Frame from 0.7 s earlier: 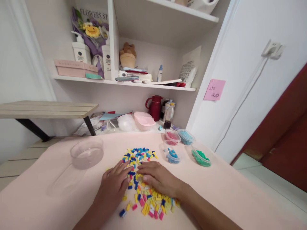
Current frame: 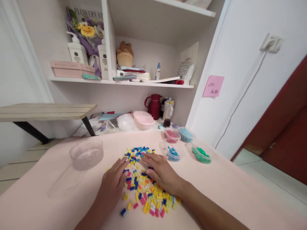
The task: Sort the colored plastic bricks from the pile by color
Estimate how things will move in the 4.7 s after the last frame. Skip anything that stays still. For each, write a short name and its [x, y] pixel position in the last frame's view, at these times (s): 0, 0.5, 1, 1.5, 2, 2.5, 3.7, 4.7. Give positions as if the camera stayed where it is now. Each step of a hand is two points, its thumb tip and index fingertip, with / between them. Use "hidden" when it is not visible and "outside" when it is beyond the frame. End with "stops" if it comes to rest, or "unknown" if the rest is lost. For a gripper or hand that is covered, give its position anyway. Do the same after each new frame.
small light blue brick: hidden hidden hidden hidden hidden hidden [146, 168] [170, 155]
left hand: [125, 172]/[130, 164] [127, 178]/[135, 170] [126, 177]/[132, 168] [120, 180]/[134, 173] [120, 179]/[133, 177] [122, 181]/[135, 173] [119, 173]/[128, 173] [120, 173]/[127, 173]
right hand: [147, 172]/[141, 160] [145, 175]/[139, 172] [143, 183]/[136, 167] [145, 179]/[142, 185] [147, 179]/[136, 171] [149, 174]/[147, 178] [150, 169]/[144, 166] [163, 154]/[161, 153]

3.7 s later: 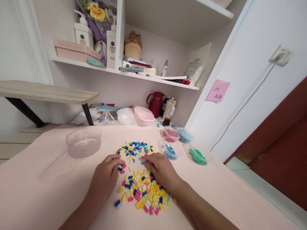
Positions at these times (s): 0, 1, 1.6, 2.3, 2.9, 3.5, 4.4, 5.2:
small light blue brick: [143, 162] [169, 152] hidden hidden hidden hidden hidden hidden
small light blue brick: hidden hidden hidden [135, 165] [135, 165] [173, 137] hidden hidden
left hand: [115, 164]/[124, 165] [116, 164]/[124, 166] [116, 164]/[124, 165] [115, 165]/[124, 166] [115, 165]/[124, 166] [110, 162]/[117, 160] [123, 167]/[126, 156] [125, 170]/[132, 165]
right hand: [148, 164]/[141, 161] [162, 150]/[160, 150] [151, 161]/[143, 153] [147, 163]/[139, 161] [142, 169]/[133, 169] [177, 143]/[170, 140] [142, 169]/[141, 151] [141, 169]/[134, 165]

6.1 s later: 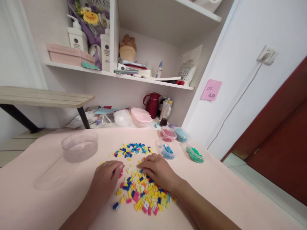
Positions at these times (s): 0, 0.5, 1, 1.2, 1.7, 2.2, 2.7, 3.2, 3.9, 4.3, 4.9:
clear plastic tub of blue bricks: [167, 151] [167, 151] [167, 151] [167, 151] [167, 151] [169, 150] [172, 149] [177, 152] stops
small light blue brick: hidden [141, 163] [164, 143] [173, 139] [173, 141] hidden hidden hidden hidden hidden hidden
left hand: [121, 165]/[124, 169] [121, 165]/[125, 168] [120, 163]/[122, 165] [119, 163]/[121, 165] [117, 162]/[120, 164] [117, 162]/[120, 165] [115, 160]/[119, 163] [116, 161]/[119, 162] [113, 162]/[116, 160] stops
right hand: [144, 169]/[138, 168] [144, 172]/[143, 172] [167, 144]/[166, 145] [175, 140]/[173, 141] [177, 140]/[174, 140] [162, 148]/[156, 140] [153, 152]/[155, 141] [157, 155]/[155, 144] [153, 155]/[146, 151] [154, 158]/[148, 158] [150, 153]/[146, 151]

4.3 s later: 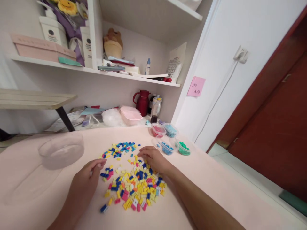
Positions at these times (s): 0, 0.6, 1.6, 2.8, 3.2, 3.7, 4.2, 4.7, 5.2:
right hand: [144, 156]/[138, 156] [140, 151]/[136, 149] [138, 152]/[131, 148] [172, 135]/[168, 131] [146, 148]/[139, 145] [138, 158]/[131, 157] [149, 144]/[145, 145] [170, 134]/[166, 130] [143, 151]/[136, 148]

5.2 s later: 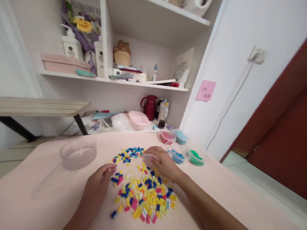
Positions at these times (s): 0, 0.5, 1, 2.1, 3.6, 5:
right hand: [151, 158]/[144, 154] [136, 162]/[126, 161] [137, 163]/[130, 158] [136, 164]/[139, 164] [136, 170]/[123, 168] [159, 149]/[152, 146]

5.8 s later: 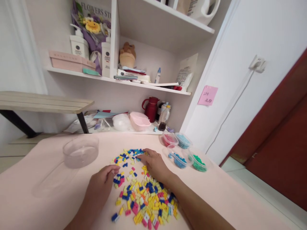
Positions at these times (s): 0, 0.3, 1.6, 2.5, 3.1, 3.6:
right hand: [148, 164]/[137, 157] [147, 161]/[139, 158] [145, 163]/[141, 161] [176, 143]/[171, 140] [150, 162]/[142, 157] [147, 161]/[144, 161]

